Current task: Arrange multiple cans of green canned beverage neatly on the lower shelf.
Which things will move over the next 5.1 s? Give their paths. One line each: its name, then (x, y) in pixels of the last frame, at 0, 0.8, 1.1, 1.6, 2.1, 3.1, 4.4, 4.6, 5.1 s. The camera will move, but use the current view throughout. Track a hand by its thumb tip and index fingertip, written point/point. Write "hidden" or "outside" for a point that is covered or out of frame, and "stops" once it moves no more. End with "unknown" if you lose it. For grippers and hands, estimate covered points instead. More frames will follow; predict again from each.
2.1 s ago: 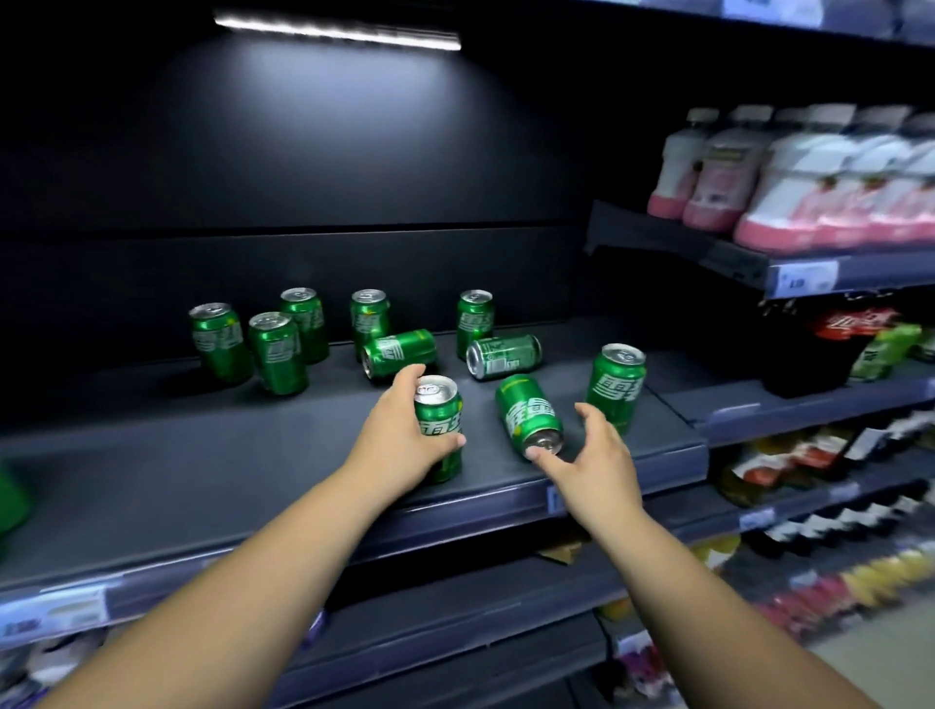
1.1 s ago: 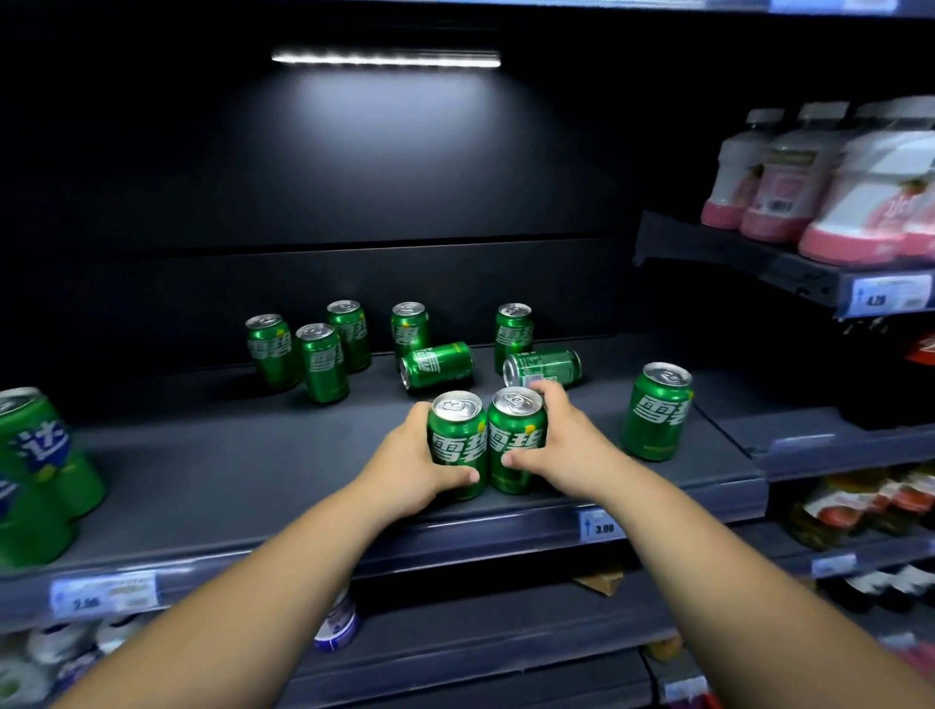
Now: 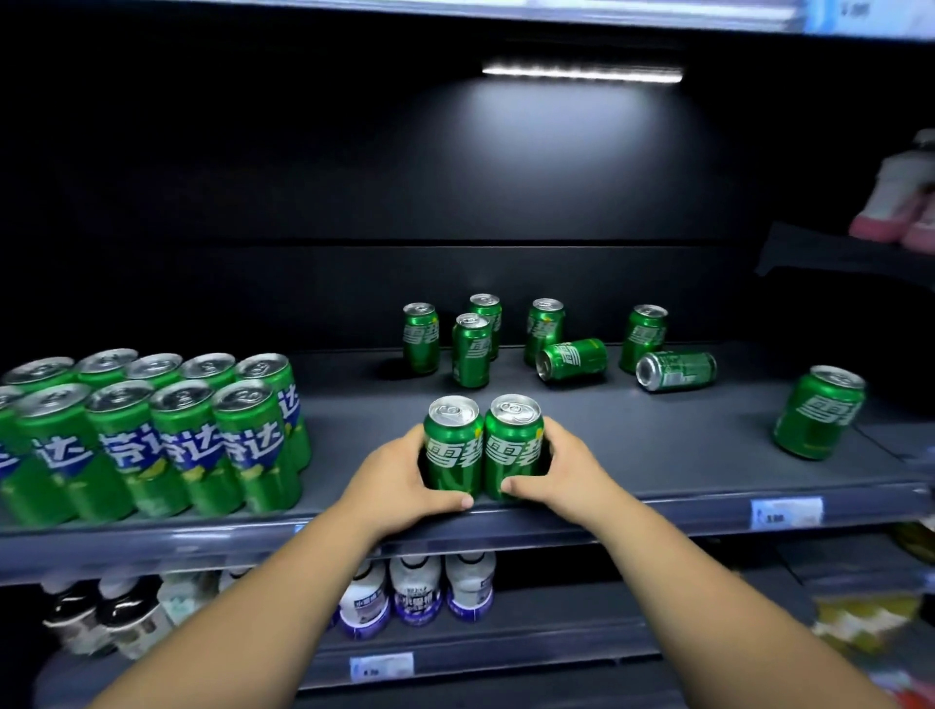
green Sprite can: (454, 447) (455, 447) (446, 447) (433, 468) stops
green Sprite can: (421, 338) (421, 338) (421, 338) (421, 338) (425, 338) (452, 386) (460, 389) (461, 380) (461, 380)
green Sprite can: (470, 349) (470, 349) (470, 349) (470, 349) (473, 351) (495, 383) (510, 387) stops
left hand: (473, 504)/(452, 435) (469, 495)/(429, 395) (462, 484)/(432, 395) (458, 329)/(426, 295) (448, 339)/(418, 302) (455, 389)/(459, 365) (462, 380)/(470, 380) (478, 373)/(477, 359) (500, 327)/(498, 296)
right hand: (503, 489)/(512, 433) (498, 484)/(528, 393) (495, 487)/(529, 395) (538, 377)/(539, 334) (484, 350)/(487, 311) (494, 393)/(481, 351) (504, 375)/(493, 374) (507, 372)/(495, 356) (544, 334)/(552, 298)

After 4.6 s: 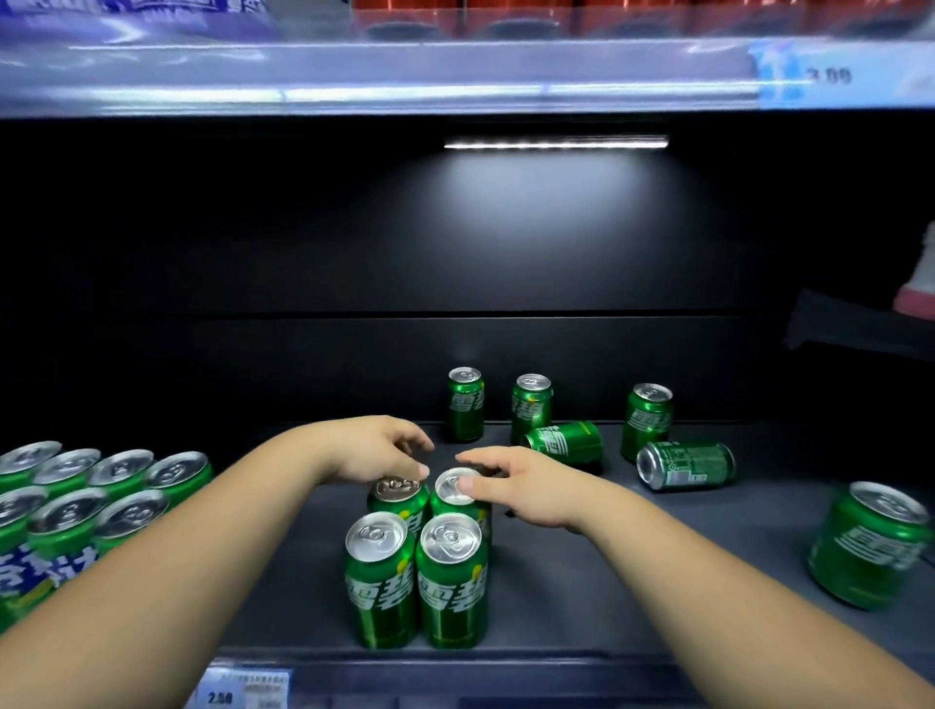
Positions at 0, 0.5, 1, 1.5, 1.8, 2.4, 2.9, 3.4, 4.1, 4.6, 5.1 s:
green Sprite can: (465, 403) (467, 403) (470, 404) (496, 396) (548, 496) (525, 565) (520, 571) stops
green Sprite can: (532, 405) (534, 405) (527, 407) (562, 426) (626, 514) (612, 569) (593, 577) (594, 576) (598, 577) (596, 571) (593, 559)
left hand: (428, 475)/(434, 454) (471, 411)/(474, 374) (472, 405)/(471, 364) (511, 402)/(504, 328) (575, 529)/(561, 459) (538, 606)/(536, 518) (535, 596)/(541, 524) (540, 602)/(543, 534) (580, 545)/(566, 485) (572, 490)/(590, 455) (546, 484)/(576, 448)
right hand: (454, 480)/(452, 453) (523, 419)/(536, 376) (511, 400)/(533, 362) (552, 432)/(550, 367) (636, 534)/(608, 449) (630, 592)/(596, 510) (601, 598)/(577, 515) (598, 598)/(576, 518) (608, 530)/(599, 467) (630, 590)/(591, 521) (610, 580)/(577, 516)

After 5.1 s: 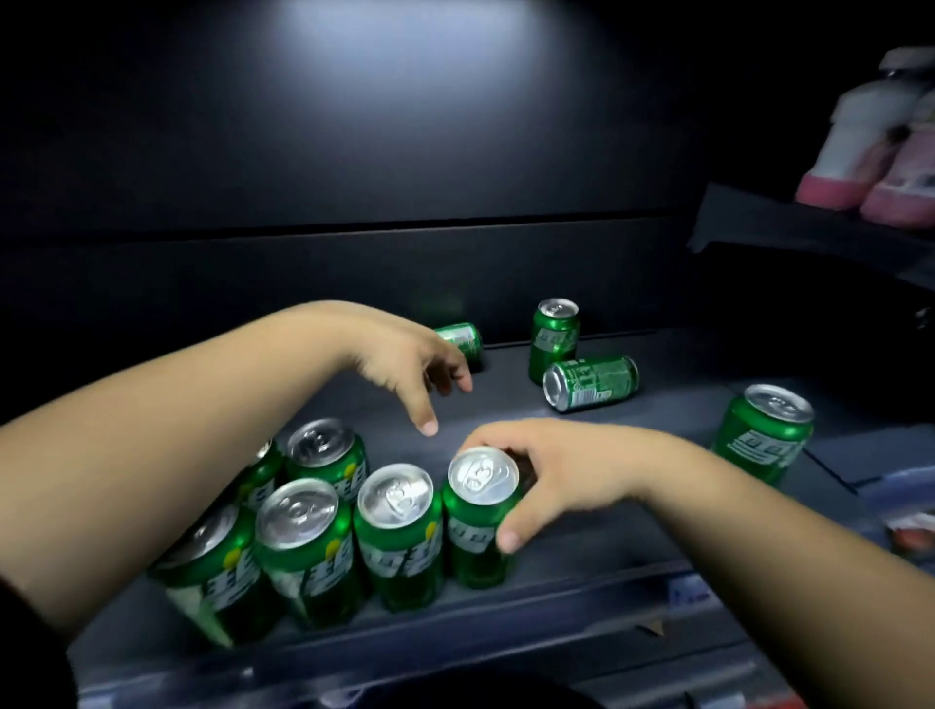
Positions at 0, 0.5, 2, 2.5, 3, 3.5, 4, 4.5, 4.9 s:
green Sprite can: (482, 516) (483, 531) (486, 529) (486, 529) (486, 529) (486, 529) (481, 524) (493, 557) (493, 557)
green Sprite can: (453, 344) (453, 344) (425, 394) (419, 420) (408, 441) stops
green Sprite can: (554, 339) (554, 339) (495, 379) (490, 416) (477, 433) (478, 443) (477, 444) (496, 456) (496, 456)
left hand: (430, 436)/(468, 387) (429, 444)/(461, 395) (443, 371)/(439, 350) (439, 392)/(430, 378) (412, 400)/(397, 417) (420, 417)/(425, 419) (488, 604)/(452, 427) (491, 588)/(442, 435) (564, 524)/(529, 422)
right hand: (497, 541)/(463, 470) (502, 554)/(462, 490) (475, 378)/(486, 336) (473, 396)/(465, 375) (464, 410)/(465, 421) (451, 417)/(452, 426) (486, 584)/(458, 427) (504, 592)/(509, 424) (665, 497)/(698, 439)

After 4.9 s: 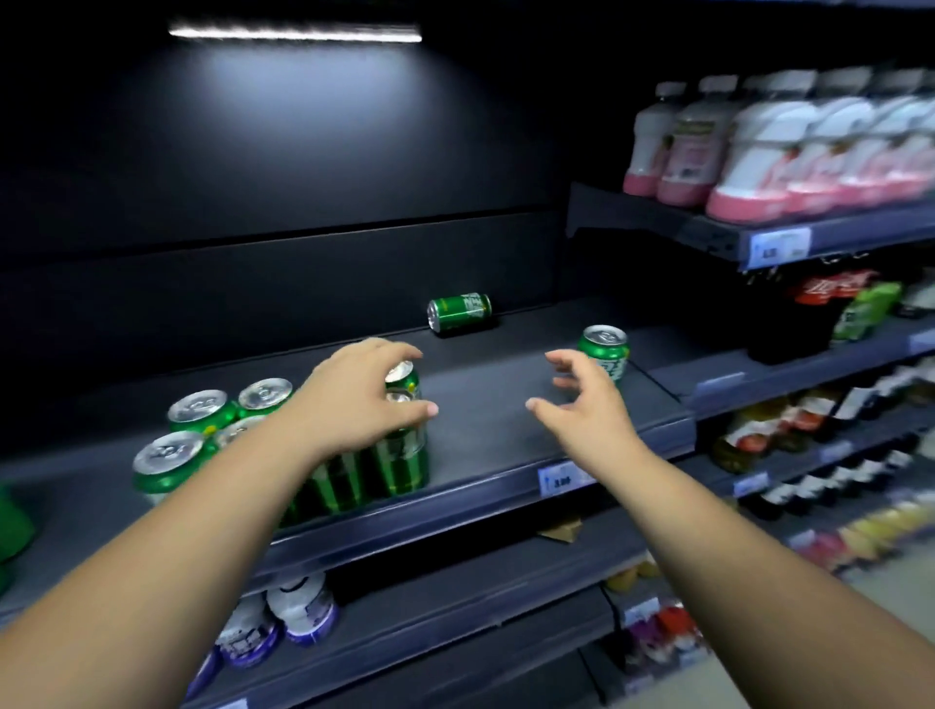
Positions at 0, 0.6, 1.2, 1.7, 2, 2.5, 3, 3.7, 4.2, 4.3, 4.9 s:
green Sprite can: (459, 311) (459, 311) (459, 311) (459, 311) (459, 311) (471, 308) (465, 324) (519, 367) (505, 399) (494, 414) (460, 427)
green Sprite can: (602, 360) (605, 368) (463, 392) (454, 384) stops
left hand: (440, 408)/(424, 356) (521, 397)/(483, 342) (458, 426)/(417, 352) (473, 401)/(437, 354) (493, 384)/(459, 352) (505, 362)/(453, 343) (490, 376)/(451, 345) (489, 408)/(444, 342) (460, 448)/(436, 351) stops
right hand: (528, 401)/(545, 358) (600, 383)/(605, 335) (456, 411)/(459, 356) (466, 379)/(470, 346) (493, 334)/(496, 312) (490, 331)/(485, 302) (481, 344)/(476, 311) (531, 377)/(498, 339) (498, 407)/(508, 352) (496, 420)/(501, 367) (465, 438)/(464, 397)

